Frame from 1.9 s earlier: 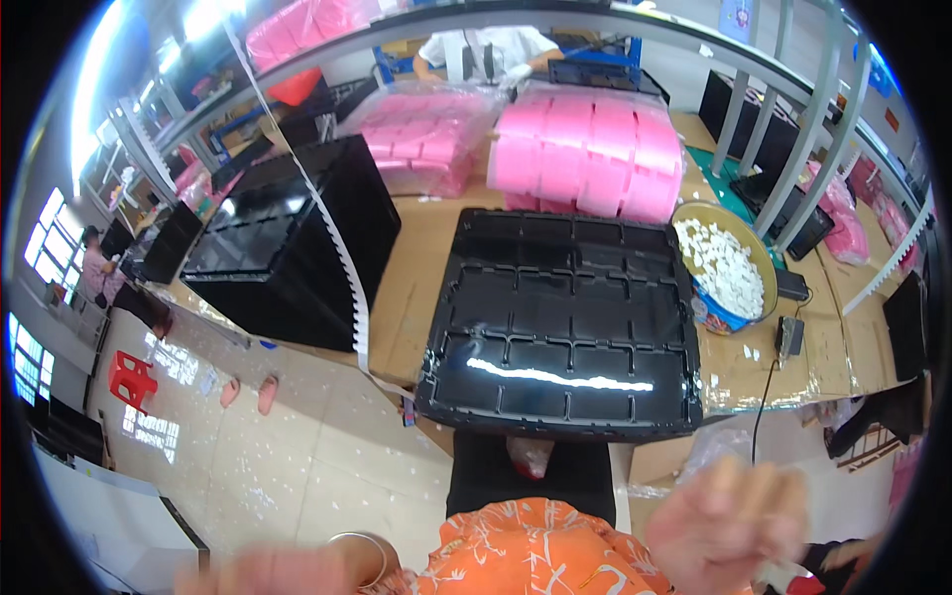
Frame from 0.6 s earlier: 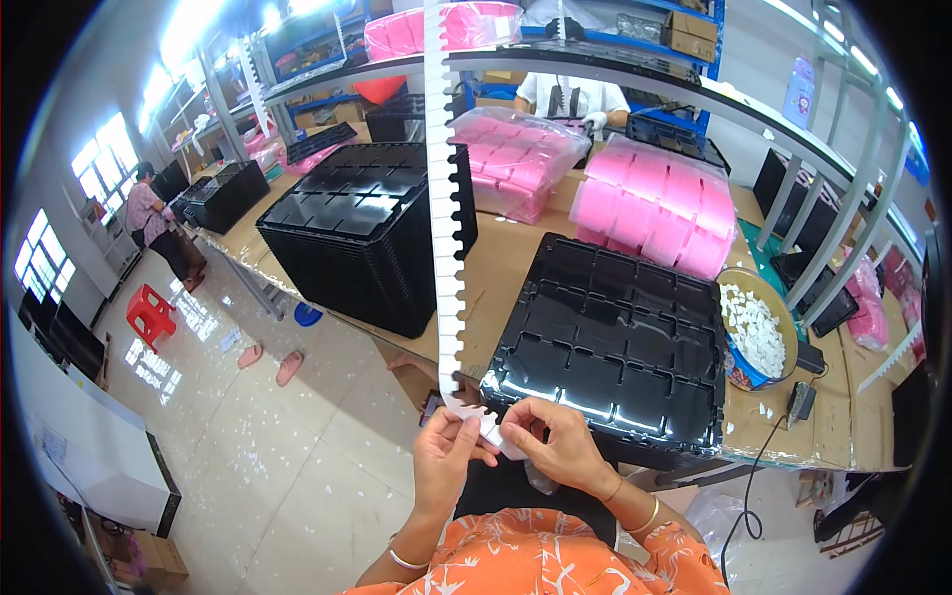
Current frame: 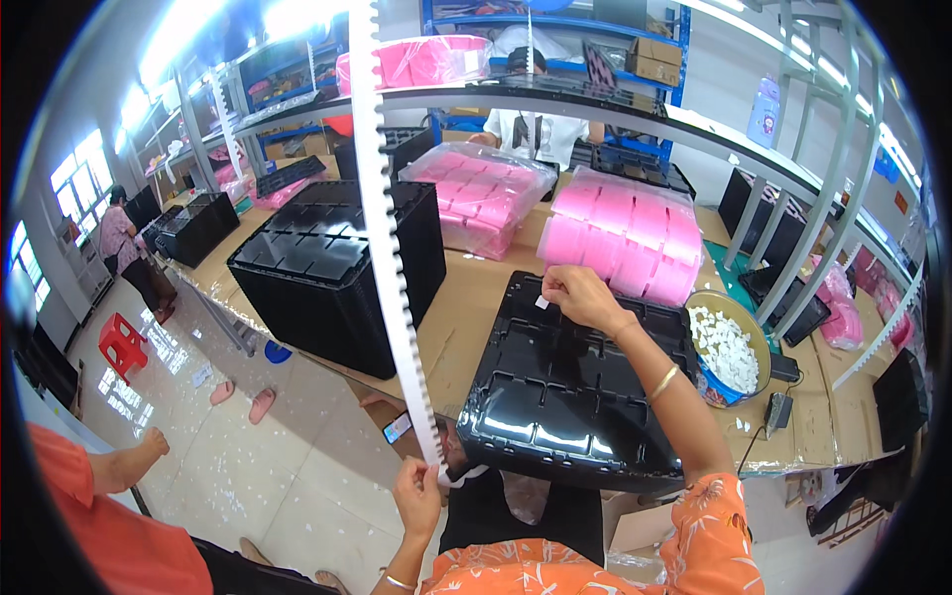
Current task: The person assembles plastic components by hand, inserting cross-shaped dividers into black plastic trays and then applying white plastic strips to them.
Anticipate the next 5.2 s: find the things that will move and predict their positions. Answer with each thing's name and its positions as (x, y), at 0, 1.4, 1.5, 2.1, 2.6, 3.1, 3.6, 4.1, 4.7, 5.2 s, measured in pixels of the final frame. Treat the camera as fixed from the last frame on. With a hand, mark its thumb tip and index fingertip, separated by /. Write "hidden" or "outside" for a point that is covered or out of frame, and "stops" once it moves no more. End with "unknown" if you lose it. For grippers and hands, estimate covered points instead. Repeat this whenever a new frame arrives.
long white notched adhesive strip: (382, 245) (410, 284) (391, 287) (367, 288) (476, 279) (452, 275) (424, 284) (435, 296) (377, 283) (375, 293)
small white tab: (541, 302) (507, 447) (504, 458) hidden hidden hidden hidden hidden hidden hidden
small white tab: hidden hidden hidden (497, 443) (498, 430) (499, 419) (523, 446) (552, 476) hidden hidden
small white tab: hidden hidden hidden hidden hidden hidden hidden hidden (561, 471) (668, 455)
left hand: (434, 465)/(430, 472) (469, 466)/(466, 469) (476, 466)/(474, 468) (473, 456)/(471, 456) (471, 487)/(463, 491) (491, 482)/(483, 481) (482, 478)/(475, 478) (512, 474)/(500, 475) (514, 467)/(511, 469) (438, 480)/(431, 483)
right hand: (550, 295)/(551, 292) (515, 439)/(511, 432) (513, 452)/(508, 445) (511, 435)/(513, 428) (505, 409)/(508, 407) (506, 410)/(510, 407) (501, 425)/(506, 418) (553, 460)/(540, 467) (580, 472)/(581, 464) (674, 451)/(678, 445)

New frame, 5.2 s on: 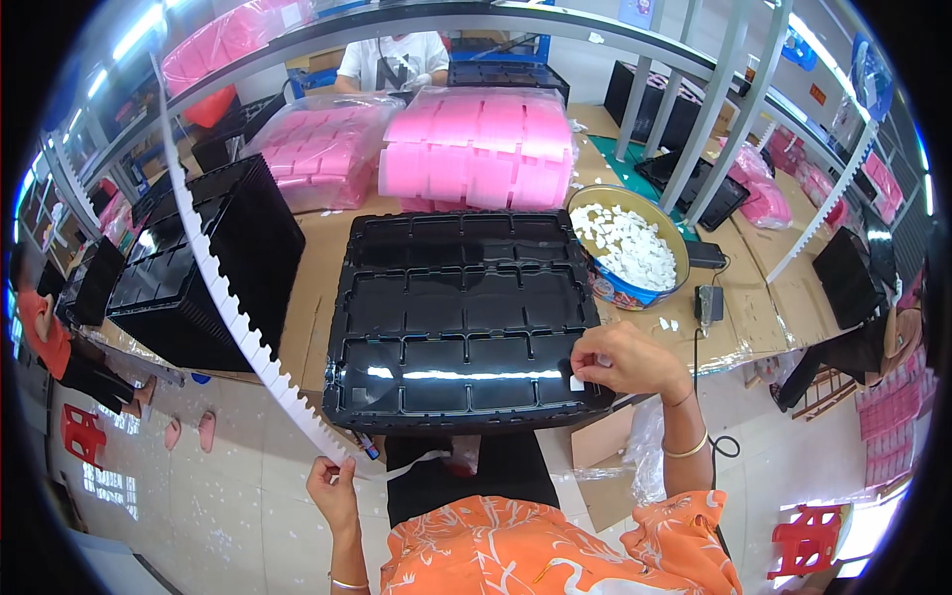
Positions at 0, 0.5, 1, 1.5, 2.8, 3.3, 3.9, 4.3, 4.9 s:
long white notched adhesive strip: (220, 290) (193, 289) (310, 276) (239, 279) (203, 195) (256, 188) (278, 138) (287, 140) (319, 100)
small white tab: (577, 382) (535, 418) (484, 458) (465, 435) hidden hidden hidden hidden hidden
left hand: (351, 460)/(346, 464) (369, 458)/(359, 456) (439, 460)/(427, 452) (402, 436)/(399, 430) (266, 364)/(255, 355) (292, 345)/(268, 329) (358, 400)/(374, 396) (439, 314)/(446, 334) (522, 215)/(522, 224)
right hand: (584, 377)/(587, 369) (582, 381)/(582, 374) (482, 457)/(467, 458) (445, 450)/(448, 439) (551, 224)/(553, 222) (628, 239)/(621, 228) (452, 353)/(412, 346) (526, 341)/(520, 350) (551, 221)/(569, 227)

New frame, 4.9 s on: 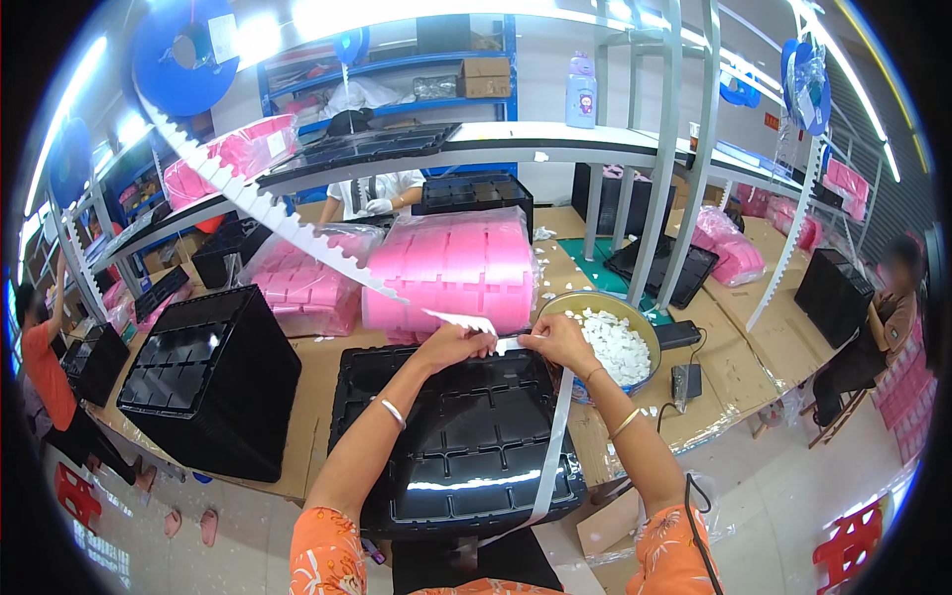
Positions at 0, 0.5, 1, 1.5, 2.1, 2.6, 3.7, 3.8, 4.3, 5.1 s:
long white notched adhesive strip: (305, 238) (335, 216) (354, 211) (357, 216) (383, 205) (345, 226) (326, 246) (321, 243) (328, 232) (328, 246)
left hand: (492, 338)/(493, 347) (498, 345)/(497, 352) (500, 342)/(500, 352) (515, 334)/(520, 336) (526, 334)/(533, 333) (481, 348)/(482, 349) (485, 346)/(485, 349) (482, 345)/(482, 348) (473, 346)/(478, 345) (488, 332)/(489, 333)
right hand: (520, 340)/(538, 342) (509, 352)/(532, 344) (507, 340)/(510, 336) (517, 349)/(525, 336) (525, 344)/(530, 332) (496, 337)/(497, 337) (514, 340)/(525, 334) (504, 339)/(514, 336) (499, 329)/(509, 328) (504, 356)/(520, 341)

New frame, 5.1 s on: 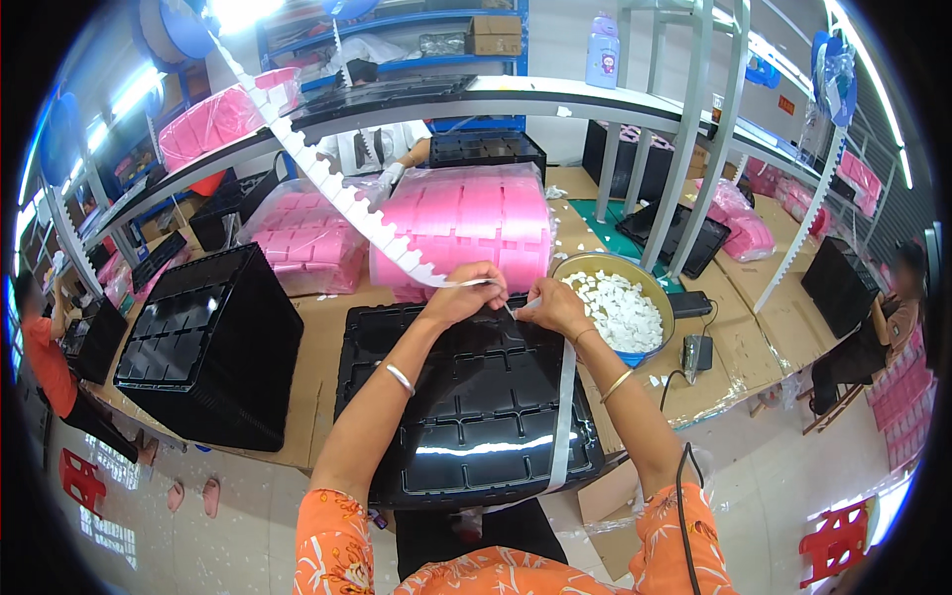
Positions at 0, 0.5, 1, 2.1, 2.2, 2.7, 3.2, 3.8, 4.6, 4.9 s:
long white notched adhesive strip: (339, 196) (372, 202) (173, 310) stops
pink slotted foam sheet: hidden hidden (461, 222) (462, 230) (456, 233) (462, 227) (453, 251) (444, 393) (461, 389) (456, 389)
left hand: (504, 292)/(505, 292) (525, 291)/(529, 290) (206, 468)/(199, 459) (392, 271)/(373, 263) (387, 272)/(374, 264) (468, 296)/(467, 290) (366, 273)/(365, 269) (351, 440)/(338, 418) (415, 381)/(392, 342) (409, 347)/(386, 320)
right hand: (518, 316)/(535, 302) (531, 310)/(536, 295) (542, 282)/(543, 273) (524, 251)/(532, 230) (516, 249)/(516, 233) (515, 229)/(509, 220) (539, 292)/(533, 286) (563, 426)/(561, 423) (527, 369)/(531, 337) (500, 340)/(511, 311)

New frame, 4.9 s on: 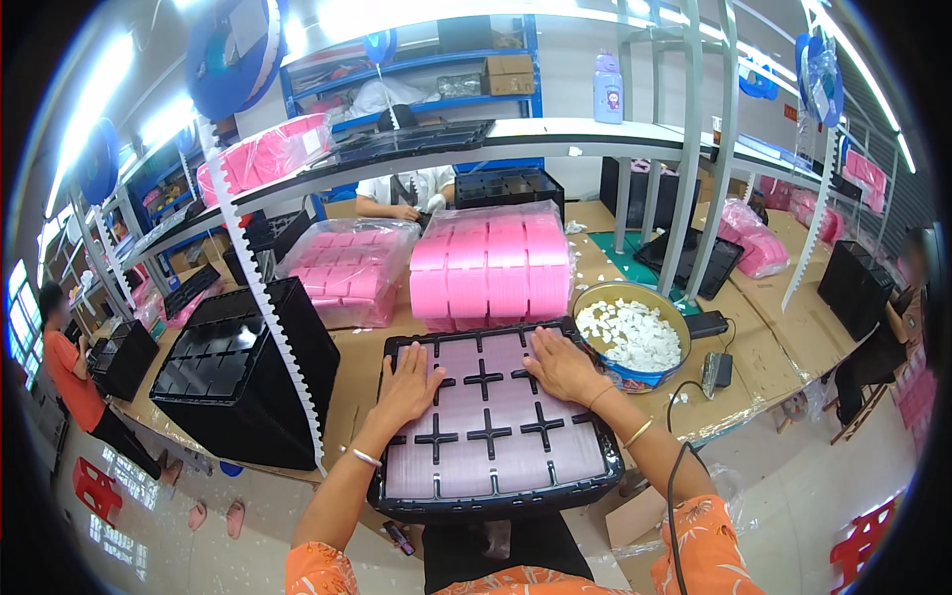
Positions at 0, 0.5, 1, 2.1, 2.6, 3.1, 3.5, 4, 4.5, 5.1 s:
long white notched adhesive strip: (260, 295) (260, 295) (260, 295) (260, 295) (260, 295) (260, 295) (260, 295) (260, 295) (260, 295) (242, 318)
black plastic tray: (488, 411) (488, 411) (492, 414) (478, 379) (103, 326) (206, 351) (215, 339) (213, 335) (220, 340) (220, 340)
pink slotted foam sheet: (486, 409) (487, 410) (491, 411) (476, 378) hidden hidden hidden hidden hidden hidden
left hand: (442, 371)/(420, 348) (425, 385)/(407, 357) (422, 522)/(414, 480) (390, 449)/(383, 439) (127, 458)/(130, 447) (216, 389)/(191, 405) (219, 373)/(199, 371) (218, 371)/(202, 368) (264, 408)/(249, 394) (329, 464)/(328, 463)
right hand: (527, 363)/(537, 336) (573, 385)/(568, 357) (588, 494)/(587, 475) (598, 418)/(615, 380) (592, 371)/(586, 366) (626, 266)/(618, 261) (528, 254)/(516, 252) (497, 322)/(487, 328) (526, 344)/(518, 350) (463, 437)/(454, 443)

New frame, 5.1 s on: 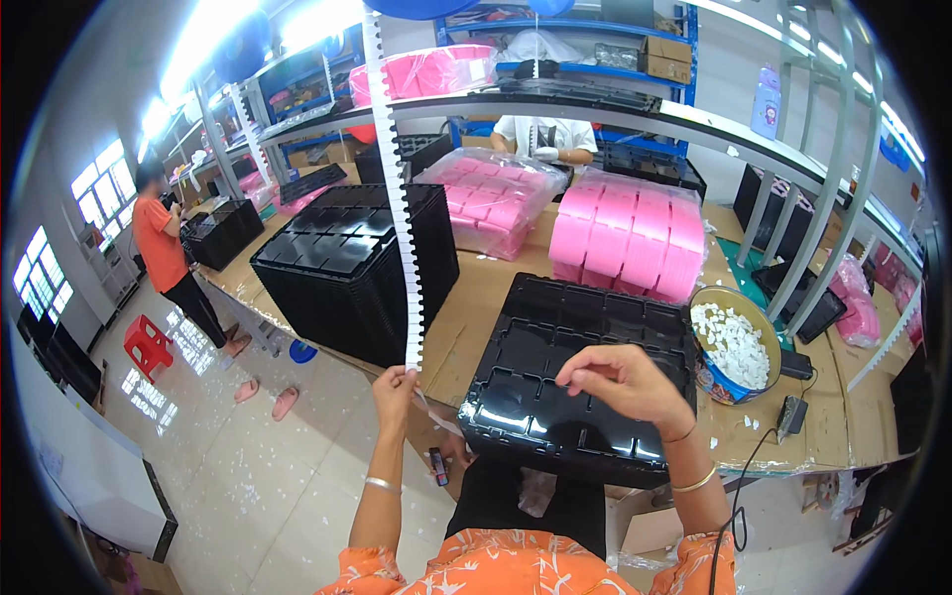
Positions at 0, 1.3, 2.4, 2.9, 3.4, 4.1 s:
long white notched adhesive strip: (399, 201) (369, 241) (447, 237) (444, 241) (460, 237) (453, 243)
left hand: (411, 374)/(410, 372) (418, 449)/(413, 451) (486, 412)/(481, 406) (487, 408)/(489, 395) (482, 412)/(486, 403) (483, 413)/(491, 402)
right hand: (573, 378)/(562, 382) (544, 292)/(544, 290) (487, 359)/(476, 360) (503, 422)/(497, 439) (507, 412)/(524, 420) (502, 414)/(522, 414)

